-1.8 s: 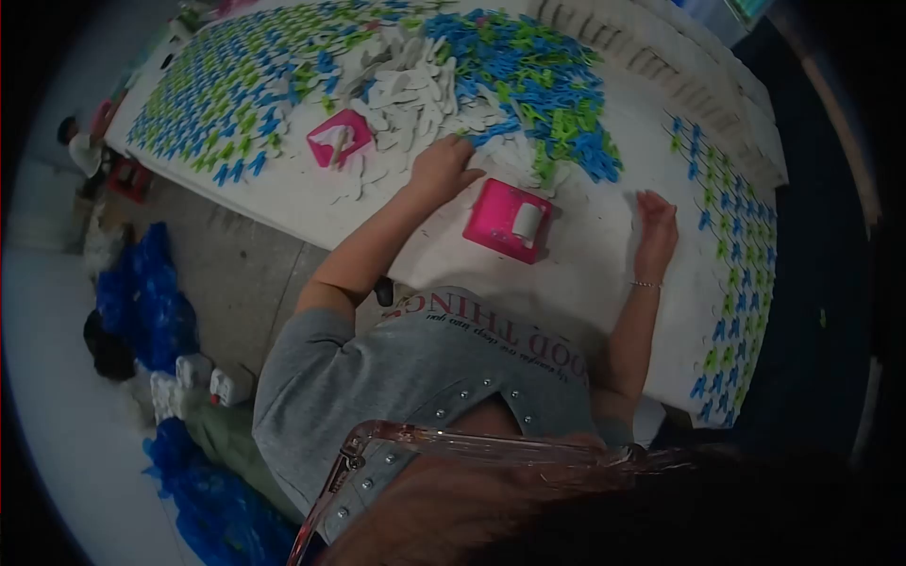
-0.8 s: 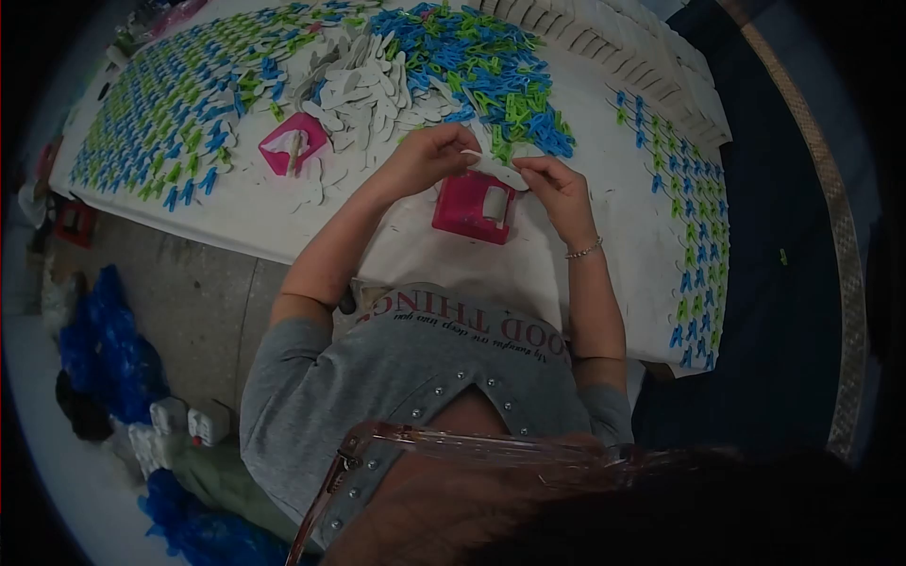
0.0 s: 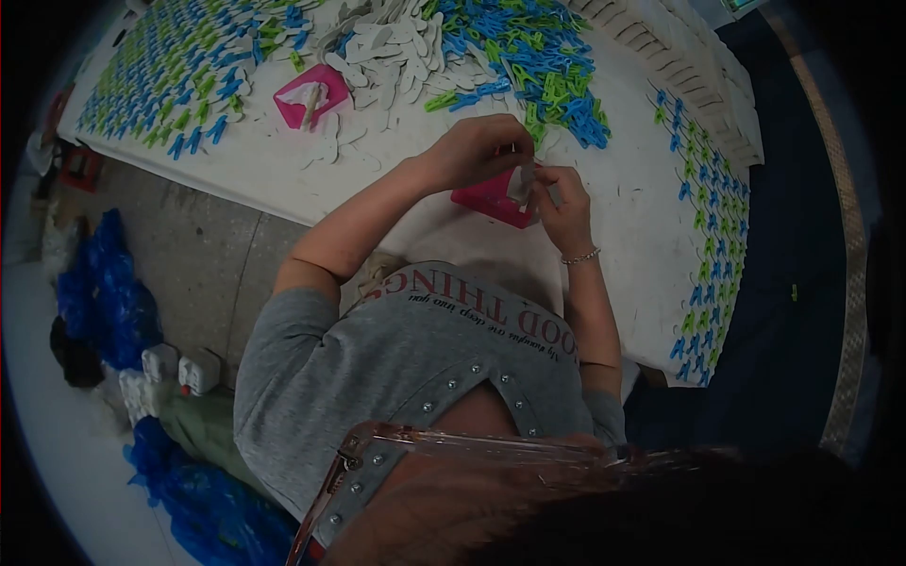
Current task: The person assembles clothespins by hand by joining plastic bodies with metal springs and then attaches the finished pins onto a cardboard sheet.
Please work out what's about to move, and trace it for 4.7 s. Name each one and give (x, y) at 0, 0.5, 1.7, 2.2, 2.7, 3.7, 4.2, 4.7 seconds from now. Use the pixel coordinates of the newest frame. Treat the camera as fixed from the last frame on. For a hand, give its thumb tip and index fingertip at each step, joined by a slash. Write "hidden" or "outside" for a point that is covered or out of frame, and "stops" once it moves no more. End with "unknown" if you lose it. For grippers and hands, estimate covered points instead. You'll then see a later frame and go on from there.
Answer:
white cardboard strip: (525, 180) (524, 177) (534, 170) (527, 184) (553, 189) (520, 123) (532, 135) (642, 131)
blue clothespin: hidden hidden hidden hidden hidden (586, 154) (548, 160) (647, 146)
left hand: (519, 160)/(525, 154) (510, 160)/(516, 154) (519, 174)/(523, 156) (504, 181)/(512, 165) (525, 193)/(532, 178) (510, 149)/(516, 121) (518, 165)/(526, 136) (497, 103)/(495, 91)
right hand: (539, 183)/(539, 174) (535, 181)/(535, 172) (529, 183)/(537, 157) (539, 195)/(542, 178) (569, 199)/(572, 178) (593, 172)/(596, 172) (561, 178)/(578, 170) (652, 157)/(646, 158)

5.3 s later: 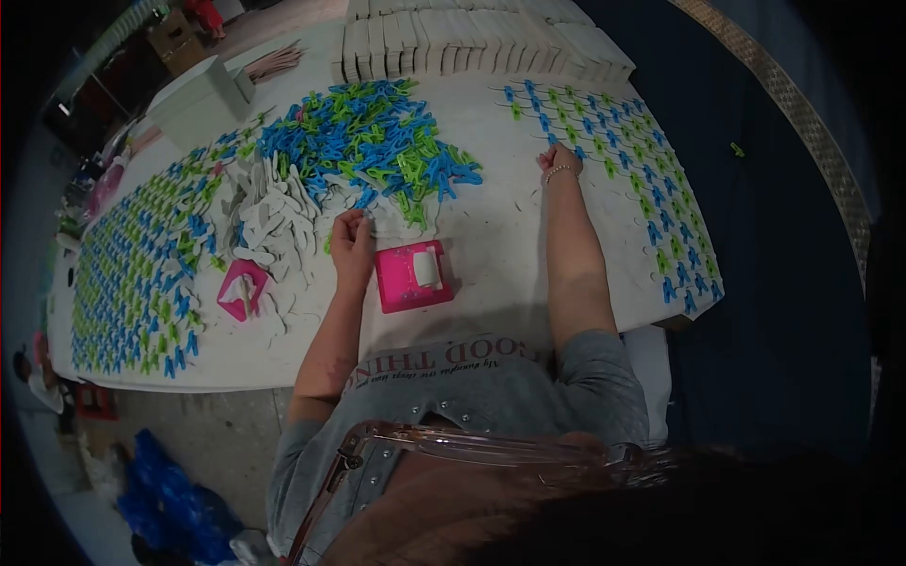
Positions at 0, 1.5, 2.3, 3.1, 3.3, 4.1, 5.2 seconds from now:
white cardboard strip: hidden hidden (375, 219) (405, 266) (416, 265) (436, 241) (434, 262)
left hand: (365, 220)/(360, 212) (343, 218)/(340, 214) (364, 224)/(353, 211) (386, 264)/(386, 256) (386, 271)/(387, 265) (427, 266)/(423, 262) (417, 275)/(411, 261)
right hand: (553, 141)/(552, 147) (539, 163)/(543, 162) (408, 227)/(408, 221) (422, 260)/(416, 253) (430, 264)/(425, 258) (434, 251)/(430, 229) (449, 259)/(439, 243)

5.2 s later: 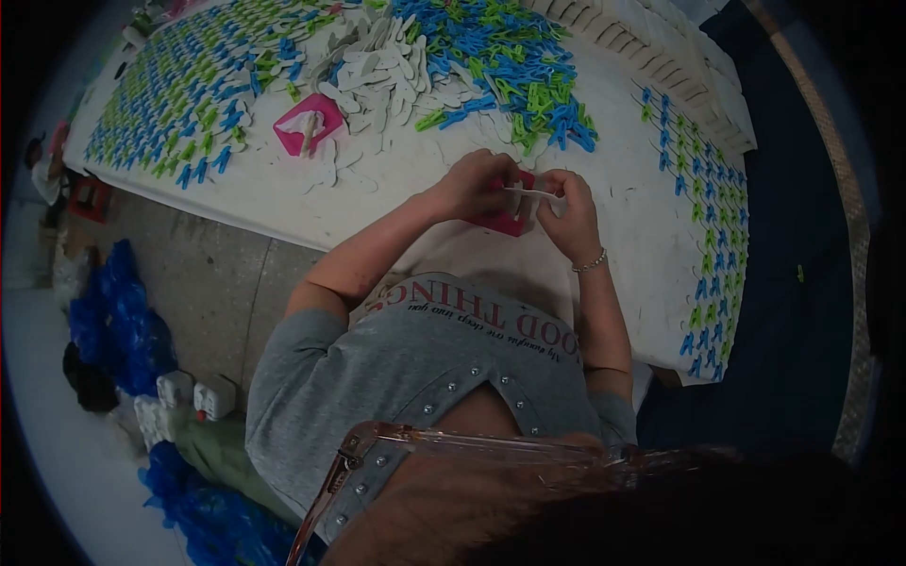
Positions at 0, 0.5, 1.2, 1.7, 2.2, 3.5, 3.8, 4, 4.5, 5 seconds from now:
white cardboard strip: (531, 192) (520, 153) (501, 144) (508, 150) (616, 118) (648, 123) stops
blue clothespin: hidden hidden (556, 166) (525, 169) (620, 131) (647, 133) stops
white cardboard strip: hidden hidden hidden hidden hidden (512, 154) (544, 150) (568, 153) (511, 175) (517, 190)
left hand: (507, 196)/(509, 180) (510, 175)/(509, 156) (492, 166)/(492, 143) (499, 180)/(498, 151) (482, 152)/(484, 128) (434, 156)/(431, 148) (427, 148)/(425, 141) (456, 140)/(455, 129) (500, 159)/(506, 151) (488, 184)/(494, 176)
right hand: (545, 198)/(547, 179) (558, 159)/(576, 152) (559, 186)/(572, 164) (540, 186)/(543, 166) (626, 144)/(617, 148) (528, 162)/(541, 157) (558, 162)/(566, 156) (582, 169)/(587, 167) (527, 187)/(526, 176) (538, 201)/(535, 192)

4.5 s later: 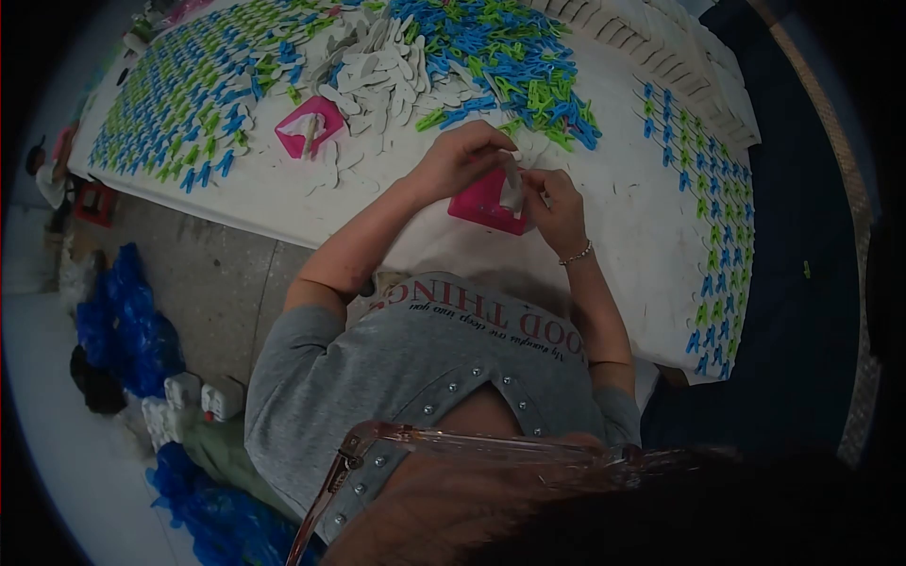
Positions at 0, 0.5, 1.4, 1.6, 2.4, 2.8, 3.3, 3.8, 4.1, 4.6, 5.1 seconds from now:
white cardboard strip: (511, 173) (519, 187) (529, 175) (508, 176) (531, 190) (539, 174) (500, 149) (520, 166) (542, 163) (693, 219) (704, 225)
green clothespin: hidden hidden hidden hidden (561, 137) (561, 137) (568, 152) (535, 191) (548, 182) (696, 230) (703, 234)
left hand: (500, 158)/(506, 149) (488, 182)/(494, 174) (509, 193)/(506, 182) (501, 181)/(509, 156) (508, 196)/(509, 178) (521, 192)/(523, 172) (491, 176)/(489, 150) (503, 192)/(510, 165) (506, 190)/(515, 156) (437, 186)/(450, 158) (440, 184)/(454, 160)
right hand: (527, 185)/(526, 174) (539, 199)/(536, 190) (520, 189)/(527, 163) (512, 189)/(515, 168) (547, 198)/(549, 180) (565, 179)/(569, 155) (571, 166)/(578, 165) (548, 208)/(559, 196) (559, 200)/(562, 198) (697, 236)/(689, 234) (704, 237)/(697, 234)

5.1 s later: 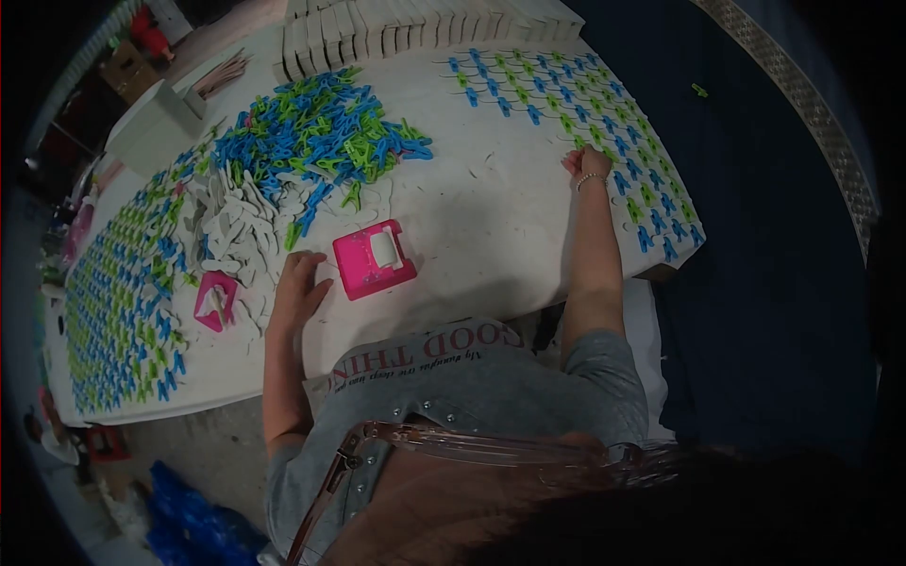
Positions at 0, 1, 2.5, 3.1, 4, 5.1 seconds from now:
white cardboard strip: hidden (359, 226) (411, 222) (392, 226) (413, 226) (370, 217)
blue clothespin: hidden hidden hidden hidden (391, 166) (380, 233)
left hand: (327, 283)/(322, 258) (327, 242)/(334, 241) (371, 254)/(366, 246) (363, 251)/(351, 231) (379, 255)/(370, 241) (356, 255)/(343, 233)
right hand: (585, 145)/(577, 148) (378, 221)/(371, 216) (401, 228)/(388, 220) (380, 245)/(371, 227) (405, 233)/(393, 220) (405, 234)/(407, 217)

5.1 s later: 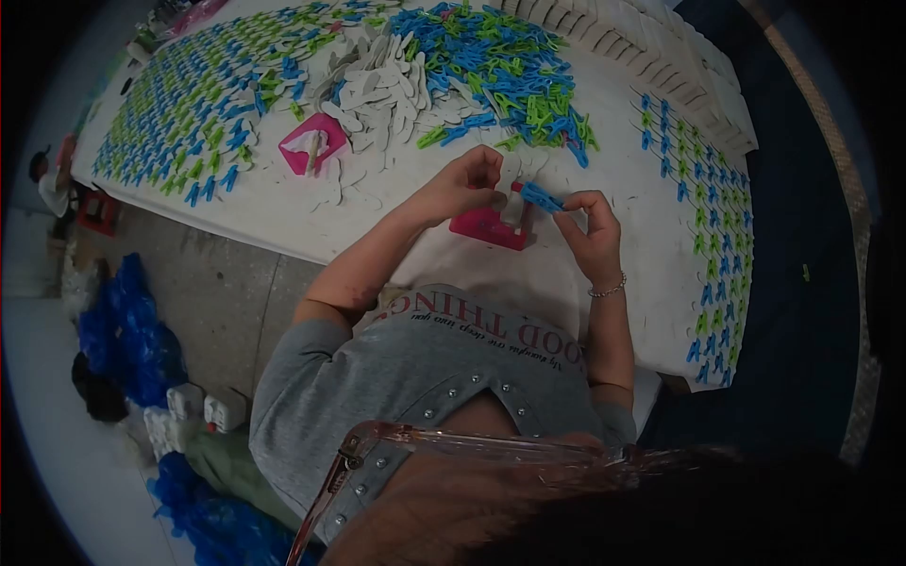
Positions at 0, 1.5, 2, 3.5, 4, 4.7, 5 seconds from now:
white cardboard strip: (508, 173) (683, 206) stops
blue clothespin: (541, 198) (682, 217) stops
white cardboard strip: hidden hidden (531, 165) (520, 208) (541, 197) (512, 197) (520, 207)
left hand: (501, 199)/(503, 172) (454, 143)/(450, 132) (448, 144)/(446, 133) (489, 200)/(496, 194) (517, 209)/(515, 201) (497, 198)/(508, 177) (496, 208)/(504, 191)
right hand: (557, 215)/(568, 202) (654, 191)/(646, 199) (553, 171)/(548, 161) (534, 214)/(533, 205) (548, 199)/(550, 181) (524, 209)/(526, 191) (535, 218)/(536, 202)

